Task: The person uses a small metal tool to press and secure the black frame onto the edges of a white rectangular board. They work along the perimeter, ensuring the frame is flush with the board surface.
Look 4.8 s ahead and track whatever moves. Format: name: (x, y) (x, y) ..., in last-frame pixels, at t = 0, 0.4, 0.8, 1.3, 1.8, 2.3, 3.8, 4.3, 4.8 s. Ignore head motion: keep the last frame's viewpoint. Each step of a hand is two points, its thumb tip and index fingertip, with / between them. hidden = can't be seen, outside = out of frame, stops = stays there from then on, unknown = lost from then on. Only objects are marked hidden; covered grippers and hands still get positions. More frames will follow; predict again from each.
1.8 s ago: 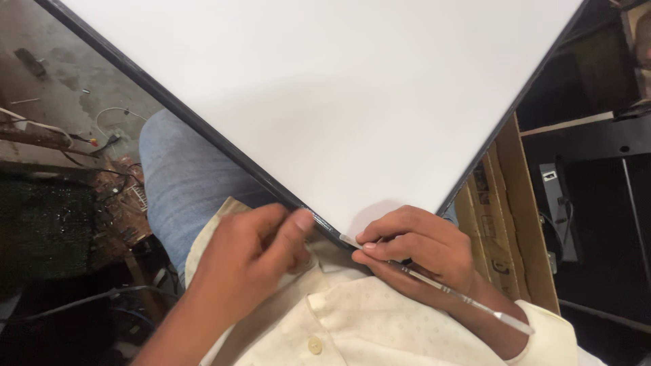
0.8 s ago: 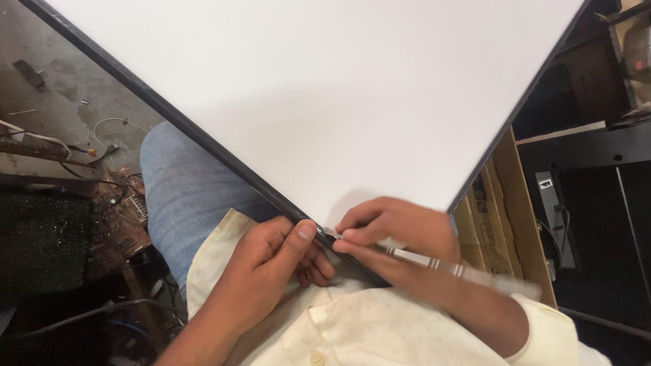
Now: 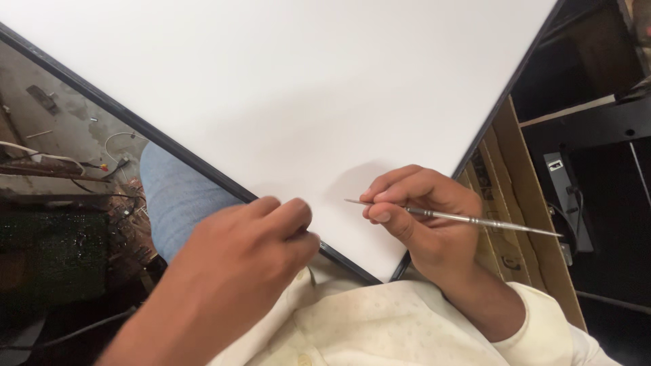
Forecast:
thin double-ended metal spatula tool: (454, 218) (462, 213) (459, 214) (431, 282) (401, 295) (387, 286) (439, 225) (444, 226) (423, 264)
left hand: (296, 263)/(305, 254) (293, 223)/(288, 236) (246, 214)/(247, 204) (82, 219)/(78, 163) (269, 228)/(281, 249) (268, 231)/(286, 247) (267, 268)/(264, 256) (264, 234)/(251, 227) (236, 223)/(243, 212)
right hand: (378, 211)/(383, 202) (397, 203)/(395, 194) (385, 216)/(383, 204) (361, 268)/(350, 254) (340, 269)/(333, 255) (311, 260)/(310, 253) (365, 197)/(366, 187) (364, 198)/(370, 189) (340, 244)/(339, 230)

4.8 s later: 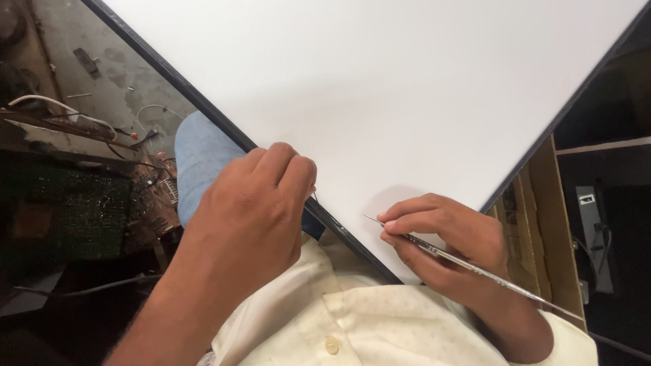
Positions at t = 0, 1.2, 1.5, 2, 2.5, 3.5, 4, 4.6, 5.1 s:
thin double-ended metal spatula tool: (473, 267) (423, 288) (413, 277) (406, 260) (404, 253) (477, 220) (472, 209) (461, 211) (483, 245)
left hand: (290, 202)/(299, 192) (298, 194)/(311, 212) (298, 194)/(310, 214) (300, 195)/(313, 213) (298, 195)/(312, 214) (295, 216)/(319, 206) (297, 183)/(300, 177) (129, 131)/(119, 157) (222, 156)/(237, 160)
right hand: (385, 237)/(390, 223) (348, 240)/(357, 236) (337, 233)/(346, 228) (329, 222)/(338, 217) (317, 215)/(326, 210) (382, 207)/(390, 198) (381, 199)/(386, 192) (377, 206)/(379, 195) (391, 229)/(394, 218)

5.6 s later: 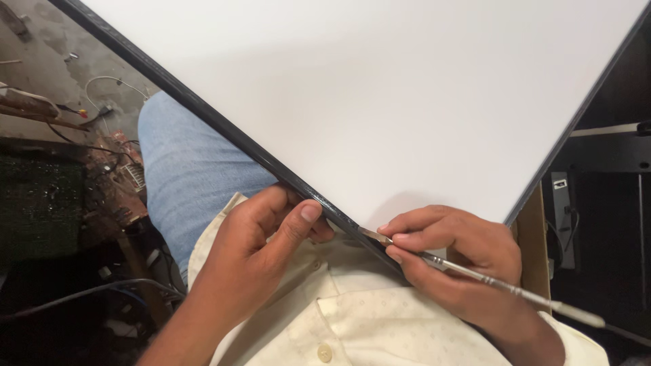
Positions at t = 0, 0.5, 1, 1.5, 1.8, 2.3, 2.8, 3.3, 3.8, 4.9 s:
thin double-ended metal spatula tool: (480, 277) (461, 283) (440, 268) (438, 237) (481, 212) (377, 233) (372, 222) (470, 251) (455, 306) (445, 286)
left hand: (312, 208)/(321, 221) (313, 211)/(324, 223) (311, 214)/(321, 228) (310, 217)/(322, 226) (310, 234)/(301, 234) (276, 215)/(250, 223) (288, 212)/(269, 214) (309, 210)/(314, 220) (312, 212)/(314, 223) (313, 214)/(320, 219)
right hand: (394, 252)/(396, 240) (379, 249)/(388, 243) (357, 232)/(363, 227) (347, 218)/(351, 214) (396, 183)/(381, 154) (327, 221)/(302, 200) (338, 201)/(324, 180) (391, 236)/(390, 221) (386, 265)/(395, 256) (381, 252)/(392, 254)

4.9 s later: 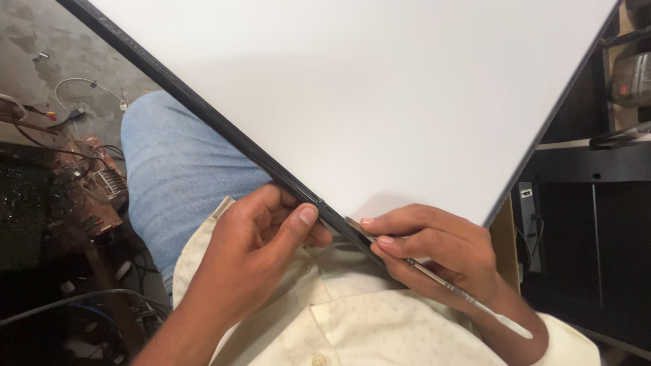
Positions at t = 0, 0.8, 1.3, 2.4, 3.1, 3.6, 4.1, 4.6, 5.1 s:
thin double-ended metal spatula tool: (437, 279) (432, 281) (425, 277) (432, 278) (400, 255) (361, 218) (457, 187) (470, 223) (449, 226)
left hand: (312, 213)/(318, 219) (309, 211)/(315, 217) (310, 210)/(316, 216) (312, 211)/(319, 217) (309, 213)/(317, 218) (311, 213)/(321, 214) (305, 234)/(292, 225) (254, 205)/(264, 180) (259, 194)/(240, 190)
right hand: (377, 249)/(388, 250) (372, 247)/(387, 249) (365, 244)/(379, 247) (367, 245)/(379, 243) (334, 216)/(348, 220) (301, 190)/(305, 187) (377, 173)/(381, 159) (399, 205)/(401, 190) (378, 206)/(381, 193)

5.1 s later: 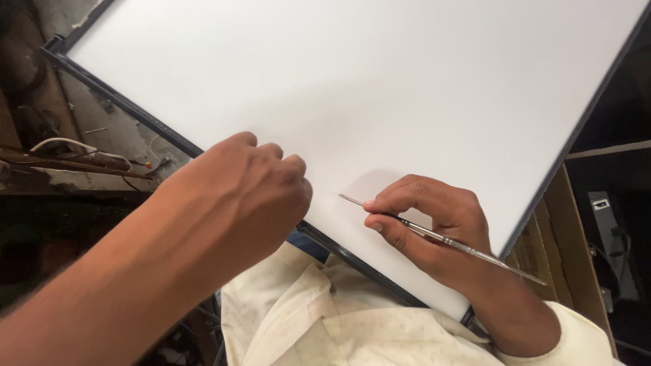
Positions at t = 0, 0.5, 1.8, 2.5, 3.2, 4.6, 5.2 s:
thin double-ended metal spatula tool: (441, 239) (442, 233) (385, 176) (357, 130) (359, 174) (342, 153) (343, 150)
left hand: (265, 217)/(250, 214) (245, 227)/(247, 215) (267, 241)/(276, 221) (264, 227)/(260, 244) (270, 227)/(256, 185) (279, 221)/(277, 183) (269, 229)/(260, 193)
right hand: (371, 222)/(373, 209) (370, 215)/(374, 205) (349, 212)/(361, 184) (348, 165)/(346, 140) (355, 186)/(314, 188) (309, 198)/(298, 196) (307, 192)/(296, 191)

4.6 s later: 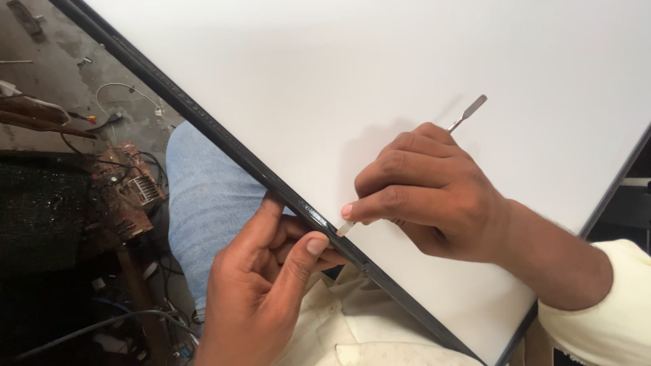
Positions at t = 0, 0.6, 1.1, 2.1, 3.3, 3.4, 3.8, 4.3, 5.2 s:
thin double-ended metal spatula tool: (412, 166) (415, 163) (412, 167) (411, 167) (405, 165) (404, 163) (403, 164) (397, 165) (451, 219)
left hand: (315, 237)/(309, 185) (304, 248)/(303, 204) (315, 253)/(334, 218) (322, 255)/(338, 223) (309, 235)/(316, 219) (322, 232)/(326, 214) (319, 232)/(321, 227) (326, 222)/(321, 214) (335, 268)/(334, 253)
right hand: (359, 214)/(351, 213) (358, 208)/(349, 206) (354, 213)/(348, 210) (351, 213)/(349, 209) (348, 217)/(352, 209) (348, 214)/(352, 208) (346, 215)/(349, 208) (346, 209)/(349, 199) (376, 265)/(375, 238)

